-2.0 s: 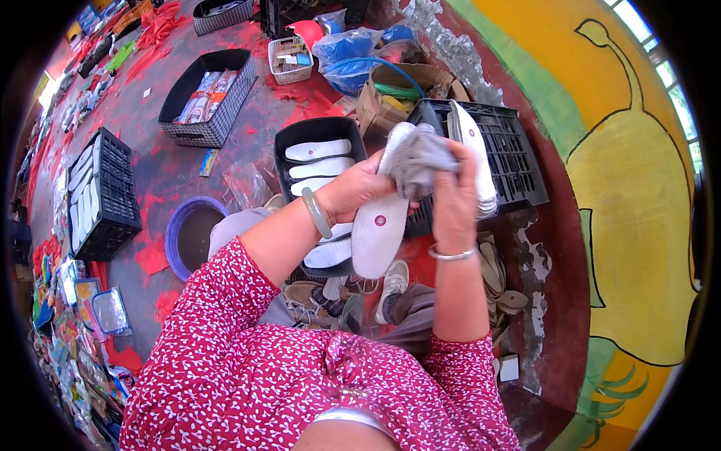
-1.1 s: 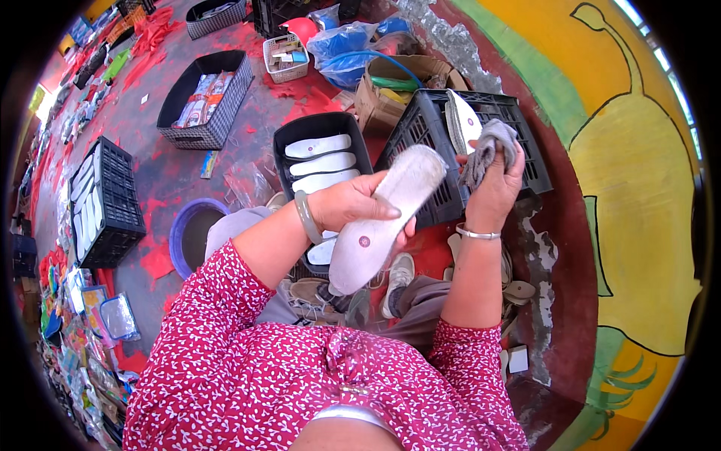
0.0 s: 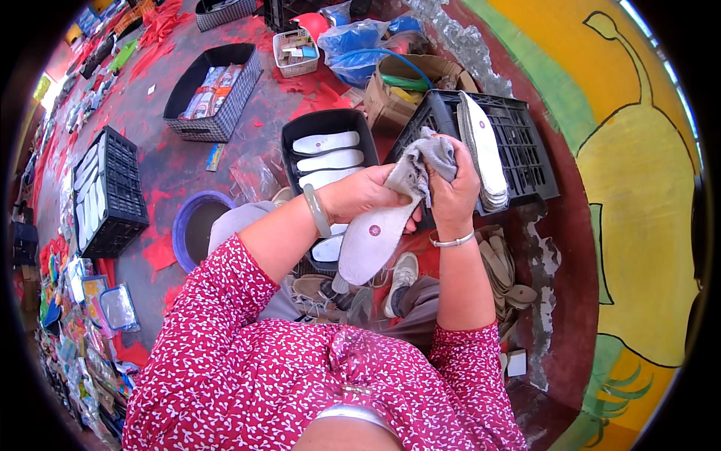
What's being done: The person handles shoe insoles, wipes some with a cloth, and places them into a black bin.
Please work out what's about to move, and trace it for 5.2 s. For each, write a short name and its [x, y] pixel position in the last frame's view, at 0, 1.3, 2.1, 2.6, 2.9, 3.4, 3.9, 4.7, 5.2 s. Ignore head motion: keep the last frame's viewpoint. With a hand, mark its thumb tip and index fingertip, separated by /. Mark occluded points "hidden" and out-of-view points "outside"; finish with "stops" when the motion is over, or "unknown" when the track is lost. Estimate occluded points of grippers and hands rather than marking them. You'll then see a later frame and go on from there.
bunch of white insoles: [384, 220] [385, 218] [384, 218] [399, 178] [392, 181] [382, 188] [359, 155] [344, 120] [378, 211]
gray cloth: [427, 162] [401, 165] [421, 164] [459, 153] [397, 164] [453, 149] [375, 167] [395, 187] [444, 185]
left hand: [409, 200]/[424, 187] [393, 217]/[416, 174] [410, 196]/[423, 192] [391, 192]/[399, 182] [378, 194]/[386, 181] [395, 158]/[406, 160] [366, 128]/[374, 125] [320, 96]/[328, 91] [408, 188]/[409, 188]
right hand: [424, 157]/[438, 136] [414, 172]/[415, 148] [422, 161]/[432, 135] [476, 148]/[469, 133] [404, 161]/[412, 137] [481, 144]/[478, 125] [374, 169]/[377, 138] [404, 166]/[404, 151] [442, 186]/[433, 166]

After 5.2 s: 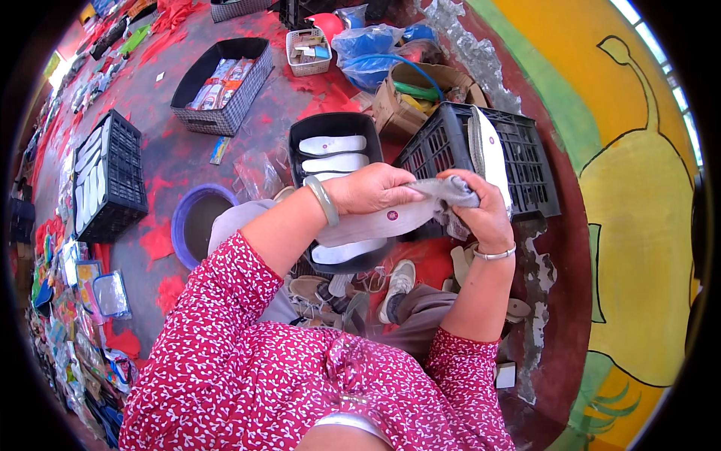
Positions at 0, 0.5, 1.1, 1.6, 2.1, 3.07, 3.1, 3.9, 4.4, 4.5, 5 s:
bunch of white insoles: [385, 219] [391, 195] [346, 140] [372, 158] [388, 208] [369, 195] [364, 198] [325, 150] [357, 180] [356, 182] [366, 176]
gray cloth: [453, 198] [446, 153] [370, 195] [441, 162] [431, 161] [398, 148] [386, 146] [420, 187] [393, 163] [400, 163] [444, 155]
left hand: [418, 198]/[418, 198] [403, 146]/[417, 156] [325, 97]/[345, 98] [362, 109]/[381, 113] [407, 183]/[420, 177] [379, 133]/[396, 147] [379, 137]/[398, 145] [326, 92]/[325, 115] [366, 118]/[369, 148] [367, 124]/[372, 153] [372, 109]/[394, 137]
right hand: [451, 200]/[444, 179] [437, 153]/[440, 129] [375, 200]/[375, 162] [444, 163]/[456, 135] [439, 167]/[450, 139] [398, 148]/[412, 114] [387, 150]/[401, 114] [428, 174]/[424, 148] [392, 166]/[405, 132] [394, 163]/[409, 135] [485, 141]/[462, 124]

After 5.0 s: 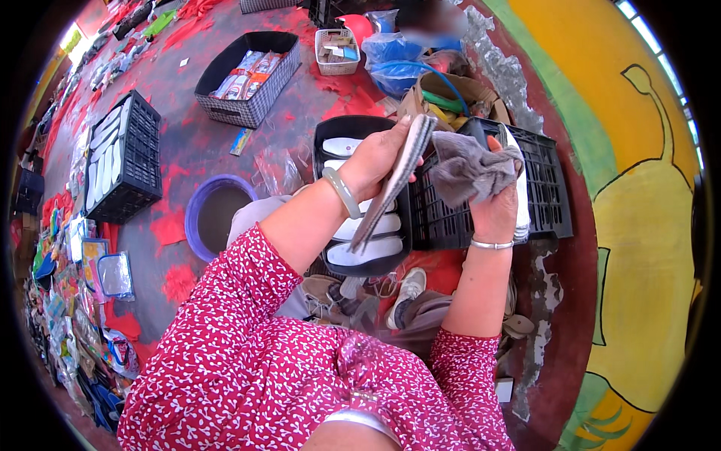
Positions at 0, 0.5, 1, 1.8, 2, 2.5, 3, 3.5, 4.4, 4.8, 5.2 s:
bunch of white insoles: [394, 183] [425, 202] [411, 203] [431, 179] [428, 170] [437, 179] [429, 160] [441, 181] [421, 170] [405, 151] [362, 126]
gray cloth: [471, 169] [456, 174] [448, 185] [493, 176] [469, 179] [500, 174] [501, 177] [485, 185] [489, 151] [439, 149] [402, 169]
left hand: [407, 117]/[424, 147] [434, 169]/[437, 163] [433, 155]/[419, 169] [411, 187]/[410, 185] [405, 183]/[404, 182] [414, 188]/[424, 179] [407, 171]/[416, 162] [401, 182]/[427, 169] [422, 157]/[432, 151] [407, 132]/[419, 131] [355, 109]/[365, 107]
right hand: [512, 160]/[490, 140] [458, 160]/[462, 146] [436, 166]/[441, 150] [508, 160]/[511, 159] [457, 164]/[477, 153] [498, 164]/[511, 158] [544, 167]/[524, 152] [500, 160]/[507, 154] [492, 150]/[507, 130] [435, 159]/[441, 134] [409, 182]/[403, 154]

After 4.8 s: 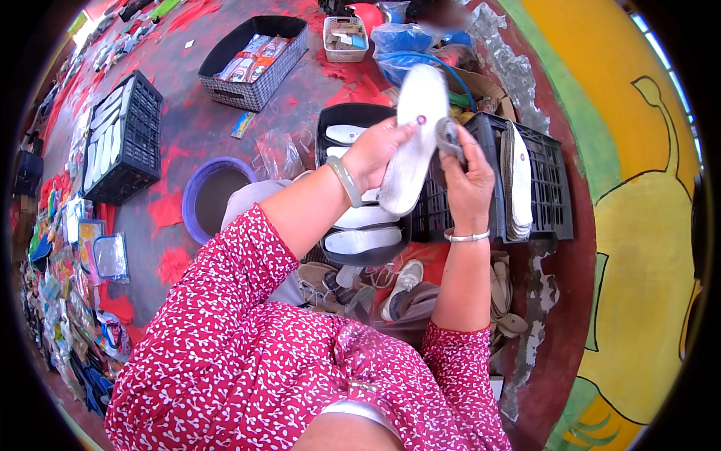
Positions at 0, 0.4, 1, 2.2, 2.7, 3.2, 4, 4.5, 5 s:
bunch of white insoles: [413, 141] [371, 113] [361, 105] [450, 162] [455, 166] [464, 187] [394, 117] [392, 122] [392, 131]
gray cloth: [448, 141] [409, 158] [402, 161] [548, 217] stops
left hand: [417, 122]/[429, 122] [364, 95]/[375, 94] [345, 91]/[358, 90] [453, 159]/[460, 142] [444, 174]/[452, 164] [442, 199]/[450, 186] [374, 78]/[378, 57] [393, 85]/[397, 61] [381, 74]/[388, 61]
right hand: [444, 151]/[452, 126] [416, 172]/[412, 143] [394, 187]/[386, 169] [486, 158]/[480, 137] [486, 160]/[497, 139] [521, 176]/[523, 164] [445, 172]/[435, 159] [430, 174]/[411, 172] [439, 178]/[419, 183]

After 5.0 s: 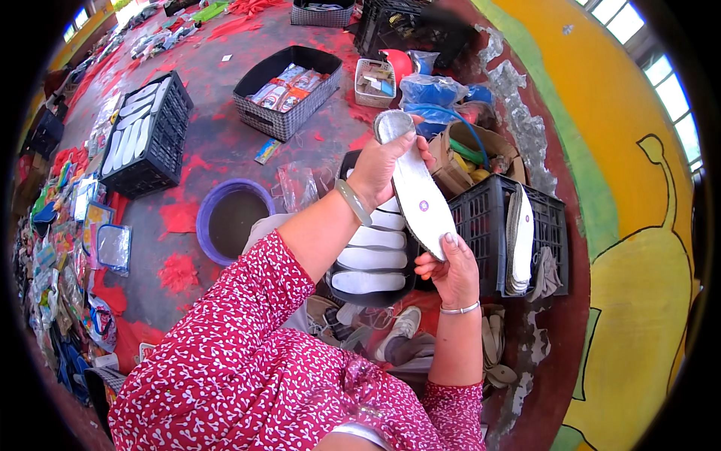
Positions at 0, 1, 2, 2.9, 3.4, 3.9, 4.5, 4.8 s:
bunch of white insoles: [416, 187] [410, 186] [415, 277] [441, 228] [449, 205] [436, 204] [447, 208] [422, 211]
left hand: [414, 134]/[420, 121] [402, 117]/[417, 122] [416, 276]/[412, 270] [431, 227]/[432, 225] [424, 202]/[433, 202] [410, 201]/[419, 202] [411, 196]/[423, 193] [422, 215]/[427, 218]
right hand: [451, 234]/[432, 236] [437, 230]/[421, 232] [444, 278]/[448, 273] [463, 232]/[461, 230] [473, 237]/[470, 226] [475, 240]/[489, 225] [452, 242]/[449, 235] [433, 242]/[430, 233]

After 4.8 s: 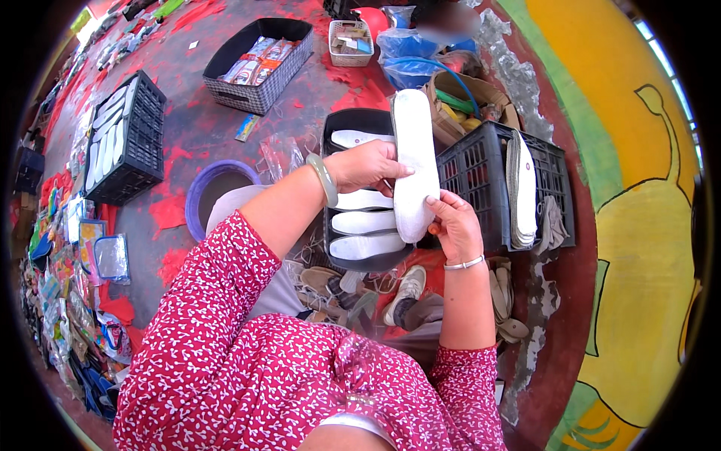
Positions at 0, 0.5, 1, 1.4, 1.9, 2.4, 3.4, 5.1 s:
bunch of white insoles: [413, 166] [415, 249] [330, 211] [329, 209] [363, 152] [364, 165] [364, 168] [382, 169]
left hand: [413, 170]/[419, 173] [386, 259]/[403, 259] [334, 226]/[342, 214] [336, 221]/[344, 212] [331, 226]/[341, 213] [319, 219]/[331, 214] [323, 227]/[335, 222] [380, 231]/[384, 232]
right hand: [429, 198]/[425, 189] [424, 282]/[399, 217] [362, 266]/[382, 192] [341, 234]/[357, 188] [382, 166]/[378, 143] [371, 161]/[369, 154] [369, 171]/[368, 168] [532, 196]/[546, 196]

